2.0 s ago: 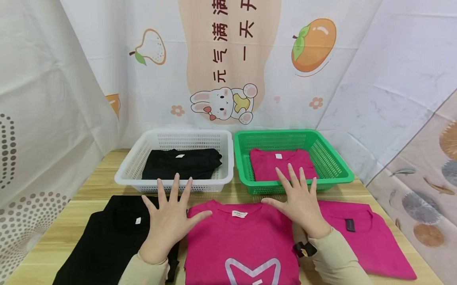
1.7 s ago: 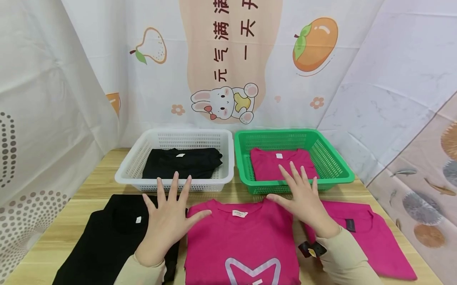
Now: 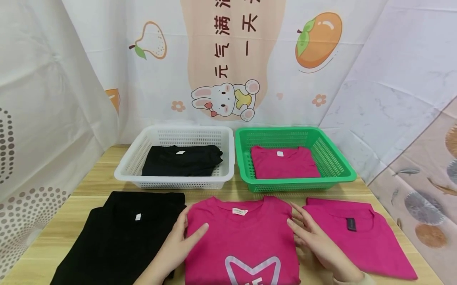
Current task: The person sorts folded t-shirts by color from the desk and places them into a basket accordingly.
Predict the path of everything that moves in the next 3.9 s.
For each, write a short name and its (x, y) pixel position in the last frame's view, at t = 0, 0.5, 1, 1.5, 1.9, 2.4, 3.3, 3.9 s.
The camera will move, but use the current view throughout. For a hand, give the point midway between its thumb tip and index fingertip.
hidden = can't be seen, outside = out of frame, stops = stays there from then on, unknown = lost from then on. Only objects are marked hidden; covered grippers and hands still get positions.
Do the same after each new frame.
pink t-shirt with star print: (242, 244) (241, 245) (243, 246) (244, 237) (246, 228) (255, 216) (276, 185) (287, 166)
left hand: (198, 216) (198, 222) (211, 233) (203, 220) (202, 212) (210, 203) (223, 172) (238, 159)
right hand: (289, 214) (278, 223) (270, 229) (278, 224) (283, 214) (295, 198) (313, 164) (326, 147)

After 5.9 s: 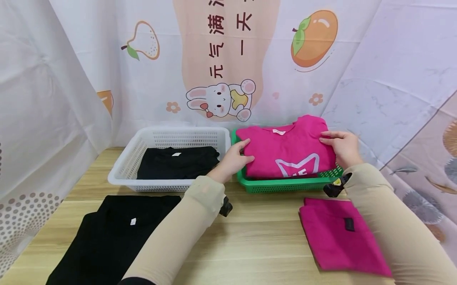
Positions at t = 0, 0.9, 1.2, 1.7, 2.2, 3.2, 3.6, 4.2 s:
pink t-shirt with star print: (287, 150) (283, 162) stops
plain pink t-shirt with black label: (344, 237) (344, 237) (344, 237) (344, 237) (344, 237) (344, 237) (342, 234) (330, 233)
left hand: (251, 147) (253, 152) (266, 162) (282, 196) (293, 214) (302, 232) (301, 232) (298, 230)
right hand: (319, 133) (329, 139) (331, 147) (338, 176) (354, 193) unknown

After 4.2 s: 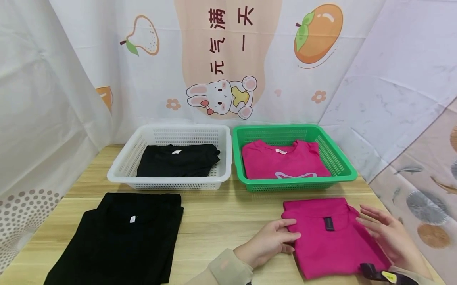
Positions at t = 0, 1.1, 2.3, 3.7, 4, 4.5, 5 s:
plain pink t-shirt with black label: (333, 238) (325, 240) (322, 230) (301, 161) (296, 152) (291, 147) (288, 148)
left hand: (299, 231) (290, 227) (297, 231) (269, 155) (261, 144) (258, 139) (257, 140)
right hand: (363, 217) (356, 218) (344, 225) (334, 149) (328, 137) (320, 129) (314, 131)

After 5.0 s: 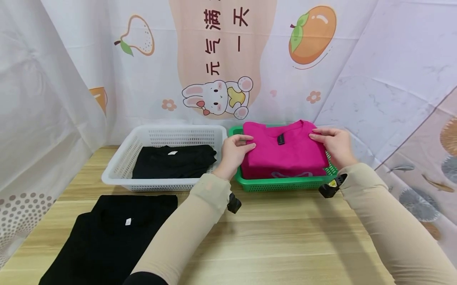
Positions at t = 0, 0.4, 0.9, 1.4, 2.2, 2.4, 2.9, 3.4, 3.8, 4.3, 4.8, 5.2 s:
plain pink t-shirt with black label: (284, 148) (283, 149) (282, 162) stops
folded black t-shirt: (111, 241) (111, 241) (111, 241) (111, 241) (111, 241) (111, 241) (111, 241) (111, 241) (111, 241) (111, 241) (117, 247) (135, 245)
left hand: (253, 140) (252, 142) (250, 142) (252, 157) (228, 193) (223, 198) (200, 202) (164, 206) (140, 208) (96, 215) (84, 226) (96, 226)
right hand: (310, 131) (310, 131) (306, 139) (299, 145) (283, 178) (277, 184) (260, 194) (246, 196) (228, 202) (215, 206) (199, 226) (198, 231)

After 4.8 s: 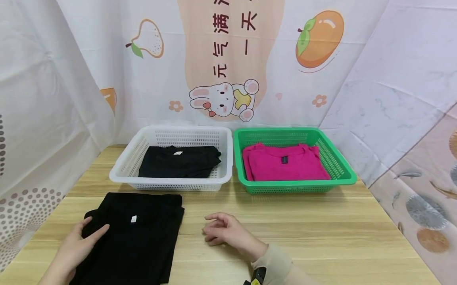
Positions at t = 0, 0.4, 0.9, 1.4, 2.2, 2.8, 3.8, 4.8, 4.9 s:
folded black t-shirt: (127, 240) (144, 238) (167, 238) (178, 237) (170, 236) (167, 214) (175, 172) (180, 148) (180, 147)
left hand: (92, 222) (103, 222) (128, 223) (149, 229) (135, 242) (132, 204) (149, 162) (149, 136) (150, 136)
right hand: (202, 226) (202, 231) (200, 228) (202, 234) (201, 239) (211, 198) (213, 158) (217, 139) (217, 138)

